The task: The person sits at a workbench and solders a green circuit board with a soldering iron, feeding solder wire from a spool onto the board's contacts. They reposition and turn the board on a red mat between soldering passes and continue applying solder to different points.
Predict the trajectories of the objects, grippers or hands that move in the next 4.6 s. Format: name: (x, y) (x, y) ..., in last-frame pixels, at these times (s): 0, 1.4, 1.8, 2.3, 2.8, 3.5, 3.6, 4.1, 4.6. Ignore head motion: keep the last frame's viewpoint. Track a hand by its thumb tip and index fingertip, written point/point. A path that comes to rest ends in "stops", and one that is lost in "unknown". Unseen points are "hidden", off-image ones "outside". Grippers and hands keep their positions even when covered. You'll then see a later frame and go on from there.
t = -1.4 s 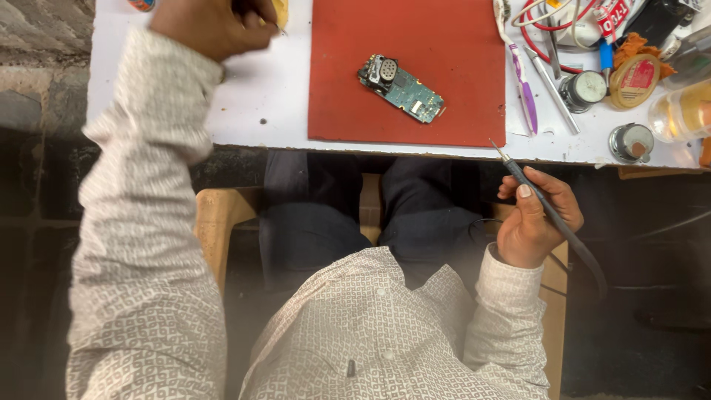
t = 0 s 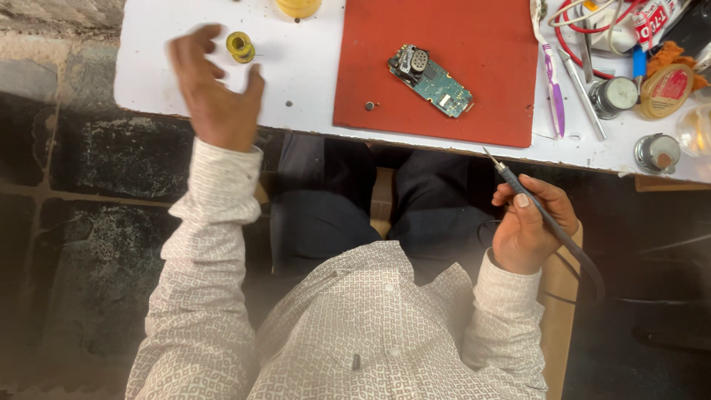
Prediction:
dark grey soldering iron: (538, 207) (481, 184) (481, 185) (480, 186) (480, 186) (480, 186) (480, 187) (480, 186) (532, 165)
yellow solder wire spool: (240, 47) (392, 147) (392, 149) (390, 149) (390, 149) (389, 149) (389, 149) (389, 148) (379, 140)
left hand: (264, 70)/(233, 28) (406, 165)/(399, 127) (407, 166)/(400, 128) (405, 166)/(399, 129) (403, 166)/(399, 128) (403, 166)/(399, 127) (403, 166)/(399, 128) (402, 166)/(398, 127) (394, 157)/(385, 118)
right hand: (523, 195)/(528, 180) (491, 176)/(472, 167) (491, 178)/(472, 169) (491, 180)/(470, 170) (489, 182)/(471, 170) (488, 180)/(470, 171) (487, 180)/(470, 170) (489, 181)/(469, 170) (511, 127)/(524, 114)

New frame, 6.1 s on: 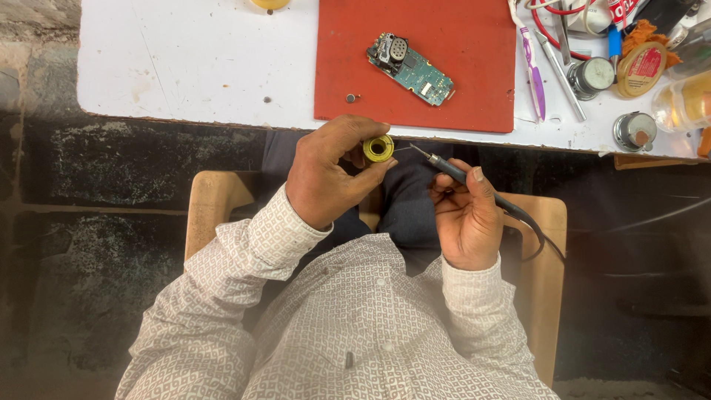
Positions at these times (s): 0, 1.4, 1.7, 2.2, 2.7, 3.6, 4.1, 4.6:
dark grey soldering iron: (467, 181) (464, 182) (463, 182) (461, 182) (460, 181) (485, 173) (520, 170) (516, 174)
yellow solder wire spool: (378, 148) (377, 148) (377, 148) (375, 147) (373, 147) (352, 113) (282, 65) (195, 44)
left hand: (391, 164)/(385, 126) (390, 163)/(384, 127) (390, 163)/(383, 127) (389, 163)/(382, 128) (386, 163)/(381, 127) (354, 121)/(353, 97) (282, 66)/(280, 43) (246, 55)/(219, 24)
right hand: (479, 173)/(460, 166) (476, 172)/(456, 167) (474, 172)/(455, 167) (472, 174)/(453, 167) (471, 173)/(452, 168) (499, 164)/(478, 159) (540, 162)/(517, 156) (528, 164)/(508, 154)

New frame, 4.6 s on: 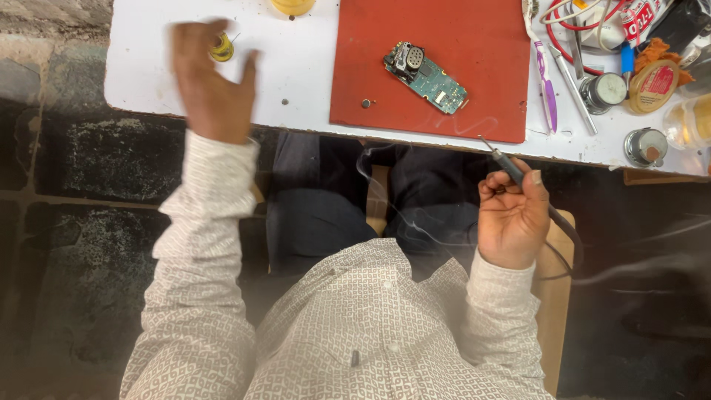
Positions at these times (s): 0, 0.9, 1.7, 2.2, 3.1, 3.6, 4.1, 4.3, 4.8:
dark grey soldering iron: (526, 184) (488, 177) (439, 166) stops
tiny round component with leads: (366, 103) (372, 94) (382, 95) stops
left hand: (266, 58)/(241, 28) (371, 104)/(369, 97) (378, 102)/(373, 94) stops
right hand: (538, 175)/(518, 164) (486, 168)/(481, 152) (420, 150)/(430, 137) (417, 152)/(426, 138) stops

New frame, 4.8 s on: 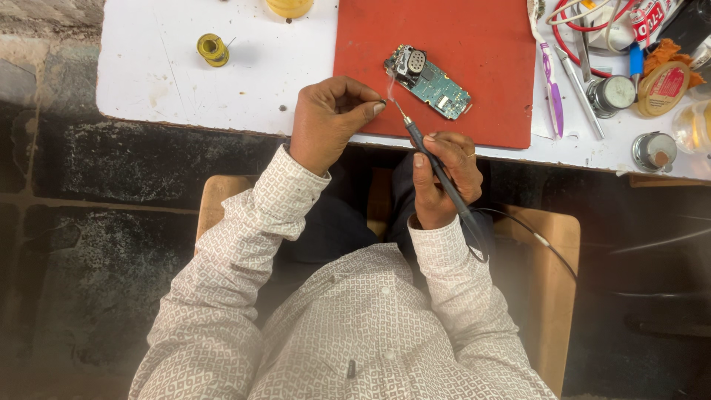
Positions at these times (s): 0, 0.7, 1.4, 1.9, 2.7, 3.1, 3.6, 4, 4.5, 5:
dark grey soldering iron: (438, 170) (444, 170) (473, 154) (481, 159) (460, 169) (455, 168) (470, 165) (458, 182) (443, 184) (438, 183)
tiny round component with leads: (383, 102) (383, 102) (401, 117) (387, 116) (407, 147) (407, 153) (383, 119) (381, 116) stops
left hand: (379, 106)/(375, 100) (377, 105)/(374, 98) (394, 121)/(391, 111) (383, 120)/(383, 113) (400, 152)/(398, 139) (395, 157)/(401, 147) (378, 119)/(380, 111) (371, 116)/(370, 111) stops
right hand: (416, 153)/(427, 141) (427, 154)/(435, 140) (480, 139)/(460, 136) (487, 147)/(466, 141) (420, 150)/(437, 132) (414, 154)/(429, 136) (447, 149)/(453, 130) (445, 173)/(444, 145) (418, 159)/(424, 148) (413, 158)/(417, 147)

